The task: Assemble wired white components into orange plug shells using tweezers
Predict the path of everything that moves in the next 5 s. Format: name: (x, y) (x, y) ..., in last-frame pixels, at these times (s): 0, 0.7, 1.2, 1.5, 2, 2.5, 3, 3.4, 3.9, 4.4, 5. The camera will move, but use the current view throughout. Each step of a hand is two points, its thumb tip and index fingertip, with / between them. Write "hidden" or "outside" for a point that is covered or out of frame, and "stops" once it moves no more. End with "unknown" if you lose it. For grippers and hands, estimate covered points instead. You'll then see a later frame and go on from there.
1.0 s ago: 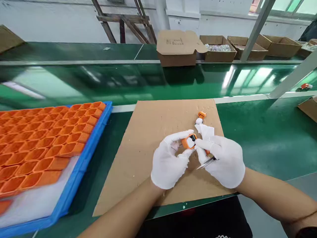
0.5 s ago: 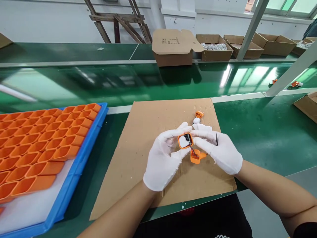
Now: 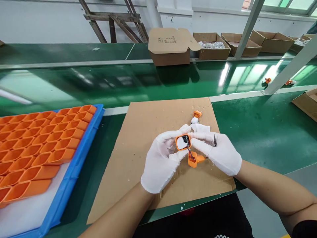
orange plug shell: (183, 142) (190, 155) (183, 146) (186, 149) (184, 144) (179, 144) (183, 151) (179, 143) (180, 147) stops
wired white component with orange cap: (187, 147) (198, 161) (191, 147) (192, 148) (191, 143) (194, 133) (196, 139) (197, 142) (193, 147) stops
metal tweezers: (215, 141) (216, 142) (209, 151) (210, 160) (204, 160) (215, 145) (214, 150) (215, 154) (210, 163) (208, 162) (208, 165)
left hand: (191, 149)/(182, 135) (189, 156)/(195, 147) (185, 151)/(186, 138) (184, 149)/(194, 136) (184, 149)/(189, 133) (187, 152)/(189, 135) (188, 162)/(194, 146) (180, 148)/(183, 132) (180, 148)/(186, 134) (183, 151)/(186, 137) (184, 152)/(187, 139)
right hand: (188, 144)/(184, 135) (185, 155)/(187, 152) (191, 146)/(184, 148) (197, 146)/(188, 139) (196, 147)/(188, 135) (204, 138)/(204, 153) (198, 140)/(189, 131) (200, 140)/(191, 131) (201, 144)/(188, 136) (202, 139)/(191, 136) (201, 140)/(192, 138)

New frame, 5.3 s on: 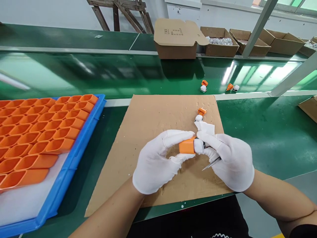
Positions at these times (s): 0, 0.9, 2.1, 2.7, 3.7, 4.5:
orange plug shell: (187, 146) (188, 143) (190, 150) (189, 149) (185, 155) (185, 154)
wired white component with orange cap: (200, 146) (198, 144) (200, 152) (197, 151) (188, 155) (192, 151)
metal tweezers: (212, 164) (211, 158) (221, 140) hidden (200, 142) hidden
left hand: (189, 150)/(195, 137) (197, 148)/(193, 133) (198, 155)/(199, 140) (195, 150)/(197, 135) (191, 162)/(189, 127) (43, 173)/(34, 177)
right hand: (205, 139)/(198, 136) (196, 147)/(192, 132) (189, 153)/(187, 149) (191, 146)/(198, 152) (193, 143)/(197, 146) (166, 83)/(169, 80)

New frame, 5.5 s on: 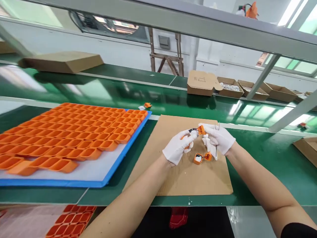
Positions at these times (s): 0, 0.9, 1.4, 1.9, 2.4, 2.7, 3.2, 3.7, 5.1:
metal tweezers: (216, 147) (216, 157) (216, 153) (216, 147) (221, 153) (219, 154) (219, 157) hidden (219, 155)
orange plug shell: (187, 143) (192, 150) (191, 148) (195, 145) (195, 149) (195, 150) (195, 153) (196, 154) (194, 147)
wired white component with orange cap: (198, 132) (204, 149) (210, 143) (208, 141) (206, 145) (204, 145) (202, 146) (203, 149) (205, 146)
left hand: (199, 134)/(197, 137) (209, 150)/(195, 157) (199, 154)/(196, 143) (199, 152)/(200, 139) (197, 153)/(200, 142) (196, 153)/(203, 143) (196, 154)/(203, 146) (196, 156)/(204, 147) (202, 151)/(199, 142)
right hand: (202, 126)/(198, 127) (200, 155)/(197, 146) (209, 142)/(206, 139) (206, 147)/(206, 140) (206, 151)/(205, 142) (205, 152)/(203, 140) (204, 153)/(200, 143) (212, 152)/(203, 147) (205, 152)/(202, 141)

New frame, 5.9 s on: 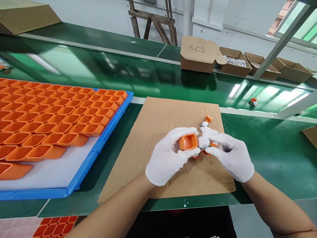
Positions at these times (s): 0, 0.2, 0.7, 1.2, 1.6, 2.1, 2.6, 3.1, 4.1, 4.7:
metal tweezers: (227, 149) (230, 153) (227, 162) (223, 168) (220, 171) (229, 154) (218, 178) (228, 176) (224, 170) (235, 157)
orange plug shell: (188, 142) (190, 143) (190, 148) (192, 151) (192, 152) (191, 149) (192, 151) (193, 153) (195, 154) (191, 147)
wired white component with orange cap: (206, 142) (208, 143) (201, 148) (202, 152) (201, 152) (196, 148) (197, 149) (197, 151) (202, 152) (207, 142)
left hand: (198, 149)/(194, 133) (195, 148)/(196, 133) (187, 151)/(202, 138) (190, 153)/(205, 141) (191, 153)/(203, 138) (194, 152)/(202, 137) (195, 152)/(201, 139) (200, 157)/(203, 143) (193, 153)/(203, 143) (202, 153)/(199, 137)
right hand: (206, 149)/(203, 136) (210, 147)/(207, 135) (208, 148)/(200, 138) (219, 155)/(199, 143) (208, 160)/(196, 145) (204, 150)/(202, 146) (213, 151)/(200, 146) (210, 155)/(202, 153) (207, 152)/(201, 150) (217, 143)/(211, 144)

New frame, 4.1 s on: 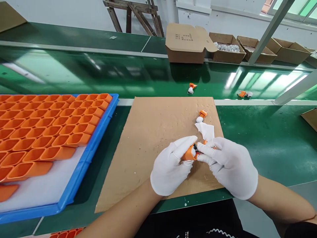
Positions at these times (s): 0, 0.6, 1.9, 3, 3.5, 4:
metal tweezers: (221, 167) (231, 154) (223, 164) (224, 165) (218, 170) (221, 162)
orange plug shell: (190, 153) (186, 146) (184, 149) (186, 151) (189, 153) (190, 151)
wired white component with orange cap: (196, 151) (200, 141) (197, 149) stops
left hand: (189, 152)/(198, 141) (197, 151)/(193, 135) (185, 151)/(195, 136) (193, 153)/(199, 139) (193, 155)/(203, 145) (193, 153)/(198, 137)
right hand: (202, 150)/(196, 148) (211, 141)/(204, 142) (204, 147)/(193, 141) (206, 145)/(197, 139) (207, 148)/(202, 147) (201, 159)/(191, 137)

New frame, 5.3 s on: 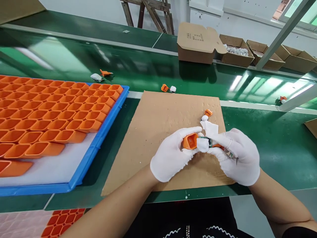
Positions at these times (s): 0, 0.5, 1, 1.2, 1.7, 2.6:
metal tweezers: (231, 155) (228, 163) (230, 160) (224, 156) (224, 147) (216, 179)
orange plug shell: (190, 141) (192, 147) (193, 149) (193, 146) (195, 149) (201, 158)
wired white component with orange cap: (206, 144) (202, 147) (199, 149) (198, 144) (199, 147) (211, 156)
left hand: (198, 145)/(200, 130) (195, 149)/(206, 136) (195, 150)/(206, 136) (200, 149)/(204, 132) (207, 154)/(215, 136) (213, 170)/(214, 145)
right hand: (210, 145)/(203, 135) (208, 147)/(202, 136) (213, 149)/(203, 144) (194, 156)/(194, 136) (200, 150)/(196, 148) (196, 161)/(200, 165)

